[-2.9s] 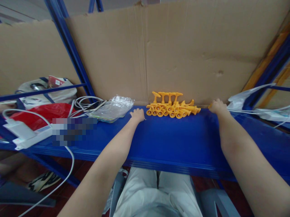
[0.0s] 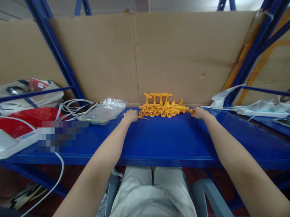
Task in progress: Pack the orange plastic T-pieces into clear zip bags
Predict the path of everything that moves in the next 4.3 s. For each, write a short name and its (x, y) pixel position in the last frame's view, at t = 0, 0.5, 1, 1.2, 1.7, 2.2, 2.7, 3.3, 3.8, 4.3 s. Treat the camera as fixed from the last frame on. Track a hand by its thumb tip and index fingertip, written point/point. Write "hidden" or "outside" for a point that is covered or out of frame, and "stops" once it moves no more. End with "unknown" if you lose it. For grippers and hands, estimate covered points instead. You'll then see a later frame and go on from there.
orange plastic T-piece: (192, 112) (181, 102) (170, 108) (170, 108) (165, 111) (163, 111) stops
small thin metal tool: (142, 118) (147, 111) (151, 110) (151, 109) hidden hidden hidden hidden hidden hidden
left hand: (135, 116)/(137, 115) (141, 111)/(143, 107) (147, 112)/(149, 109) (147, 112)/(149, 109) (150, 113)/(152, 110) (150, 112)/(152, 109) (149, 112)/(151, 109) (150, 113)/(152, 110) (152, 113)/(152, 111) (153, 112)/(151, 110)
right hand: (192, 115)/(191, 112) (182, 105)/(182, 101) (170, 111)/(169, 106) (170, 111)/(169, 107) (167, 113)/(166, 110) (165, 113)/(163, 110) (164, 112)/(165, 110) (164, 111)/(165, 110) (164, 111)/(165, 111) (165, 112)/(165, 108)

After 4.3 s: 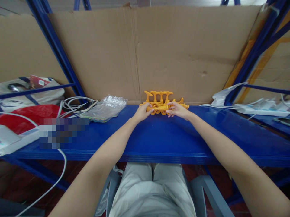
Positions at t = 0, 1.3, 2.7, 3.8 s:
orange plastic T-piece: (162, 108) (162, 108) (162, 107) (170, 101)
left hand: (154, 110)/(152, 108) (154, 109)/(151, 107) (154, 109)/(151, 107) (142, 110)/(144, 107)
right hand: (165, 110)/(165, 106) (164, 105)/(167, 112) (163, 106)/(165, 108) (172, 108)/(170, 102)

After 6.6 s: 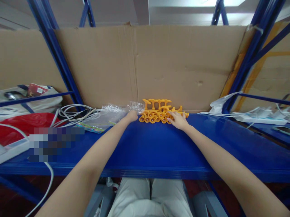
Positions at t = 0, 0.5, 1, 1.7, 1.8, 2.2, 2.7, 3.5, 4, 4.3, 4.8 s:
orange plastic T-piece: (168, 109) (169, 109) (175, 109) (178, 106) (179, 106) (175, 104) (156, 116) (152, 117) (146, 121) (141, 119) (139, 119)
clear zip bag with colorful header: (131, 110) (136, 111) (140, 112) (143, 91) (144, 95) (128, 118) (127, 120) (128, 109) (126, 115) (127, 115) (127, 118)
right hand: (168, 117)/(168, 112) (171, 116)/(170, 112) (178, 114)/(175, 111) (181, 109)/(180, 105) (181, 109)/(180, 105) (175, 106)/(176, 103) (160, 118)/(160, 114) (156, 117)/(157, 115) (152, 122)/(152, 119) (144, 118)/(146, 116) (141, 118)/(141, 116)

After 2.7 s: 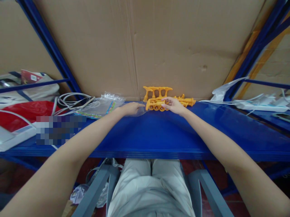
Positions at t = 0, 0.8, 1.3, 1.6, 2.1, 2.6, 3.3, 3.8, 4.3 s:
orange plastic T-piece: (156, 104) (152, 105) (146, 109) (141, 107) (139, 106) (137, 106) (135, 105) (134, 108) (133, 112)
clear zip bag with colorful header: (127, 108) (127, 97) (126, 103) (126, 102) (127, 105) (140, 110) (142, 105) (144, 106) (142, 109)
left hand: (139, 110)/(145, 108) (144, 107)/(150, 106) (142, 108)/(148, 107) (138, 104)/(142, 105) (138, 103)/(144, 101) (144, 107)/(150, 103) (125, 104)/(127, 104) (127, 108)/(131, 106) (134, 107)/(130, 109)
right hand: (160, 105)/(160, 102) (156, 105)/(157, 103) (152, 109)/(152, 106) (144, 106)/(146, 104) (140, 106)/(141, 103) (137, 108)/(135, 105) (143, 105)/(143, 102) (144, 108)/(144, 106) (143, 112)/(141, 109)

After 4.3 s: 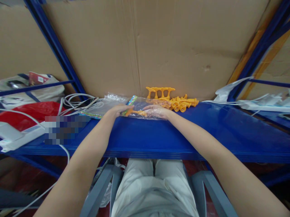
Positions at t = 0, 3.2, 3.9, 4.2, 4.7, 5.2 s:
orange plastic T-piece: (136, 112) (129, 116) stops
clear zip bag with colorful header: (145, 109) (137, 113) (136, 113) (137, 113) stops
left hand: (137, 107)/(133, 109) (123, 111)/(124, 111) (127, 102)/(129, 100) (128, 103)/(132, 102) (132, 107)/(135, 107) (132, 107)/(134, 107)
right hand: (146, 113)/(144, 109) (144, 112)/(143, 110) (141, 112)/(139, 110) (138, 111)/(138, 108) (149, 105)/(147, 106) (162, 106)/(158, 104)

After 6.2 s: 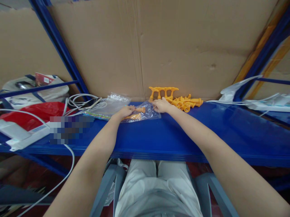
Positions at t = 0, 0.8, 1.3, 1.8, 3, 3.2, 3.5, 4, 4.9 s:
orange plastic T-piece: hidden hidden (174, 85) (163, 111) (157, 114) (157, 114) (156, 111) (155, 107) (153, 106)
left hand: (134, 108)/(136, 108) (134, 108)/(136, 108) (134, 108)/(136, 108) (135, 109)/(137, 109) (135, 109)/(137, 110) (135, 109)/(137, 109) (135, 109)/(137, 109) (139, 105)/(138, 108) (149, 101)/(148, 102)
right hand: (155, 108)/(153, 107) (158, 99)/(155, 95) (168, 87)/(169, 80) (156, 112)/(155, 109) (165, 116)/(162, 116) (165, 116)/(162, 115) (163, 111)/(163, 111) (159, 110)/(160, 108) (157, 108)/(159, 106)

